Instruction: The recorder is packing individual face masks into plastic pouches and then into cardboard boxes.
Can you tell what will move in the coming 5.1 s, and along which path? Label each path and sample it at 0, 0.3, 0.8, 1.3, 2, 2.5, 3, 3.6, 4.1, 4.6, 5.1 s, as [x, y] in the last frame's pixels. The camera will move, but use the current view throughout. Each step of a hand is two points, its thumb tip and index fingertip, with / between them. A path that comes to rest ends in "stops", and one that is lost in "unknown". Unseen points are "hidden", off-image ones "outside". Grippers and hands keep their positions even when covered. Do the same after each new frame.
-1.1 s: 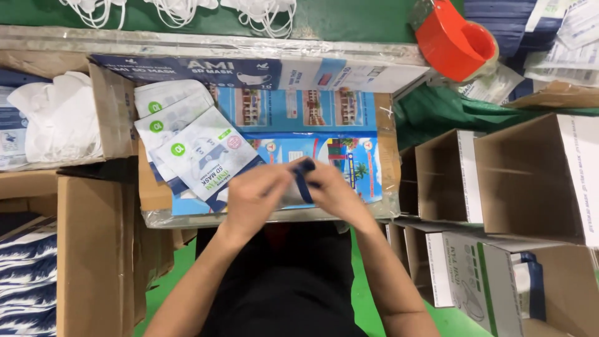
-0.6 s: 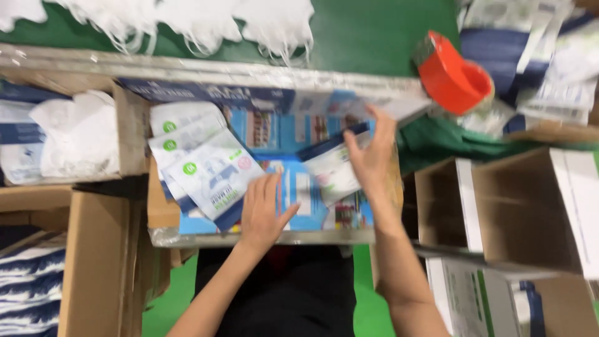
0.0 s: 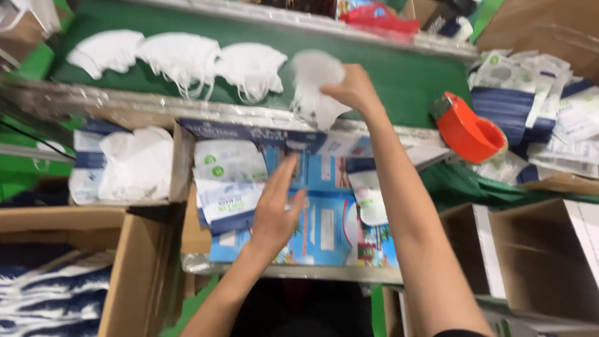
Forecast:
white and navy mask pouch: [229, 203] [229, 203] [229, 203] [210, 199] [257, 186] [268, 213] [296, 242] [358, 187] stops
white and navy mask pouch: [229, 169] [229, 169] [229, 169] [229, 169] [229, 169] [229, 169] [229, 169] [221, 196] [225, 179] stops
stack of white face masks: [316, 86] [303, 206] [295, 230] [263, 213] [306, 223] [297, 213] hidden hidden hidden hidden hidden
stack of white face masks: [251, 67] [251, 67] [251, 67] [251, 67] [251, 67] [251, 67] [251, 67] [251, 67] [238, 66] [288, 208] [287, 237]
left hand: [306, 197]/[293, 163] [296, 208]/[297, 182] [288, 234]/[284, 209] [235, 224]/[243, 215] [250, 225]/[241, 213] [299, 258]/[299, 248] [288, 227]/[288, 219] [269, 222]/[254, 199] [251, 181]/[239, 155] [288, 220]/[283, 184] [276, 228]/[279, 218]
right hand: [324, 96]/[331, 81] [320, 216]/[329, 172] [304, 236]/[302, 215] [275, 218]/[276, 203] [288, 216]/[294, 204] [298, 220]/[296, 210] [303, 248]/[298, 234] [346, 120]/[351, 100] [247, 67]/[260, 55] [299, 223]/[309, 182] [295, 227]/[292, 211]

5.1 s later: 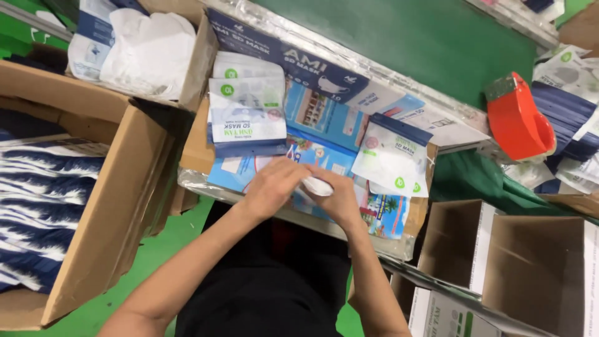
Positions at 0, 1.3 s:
white and navy mask pouch: [248, 114] [263, 128]
stack of white face masks: [316, 185] [310, 170]
left hand: [297, 174]/[304, 165] [282, 160]/[271, 142]
right hand: [311, 179]/[313, 162] [305, 162]/[311, 152]

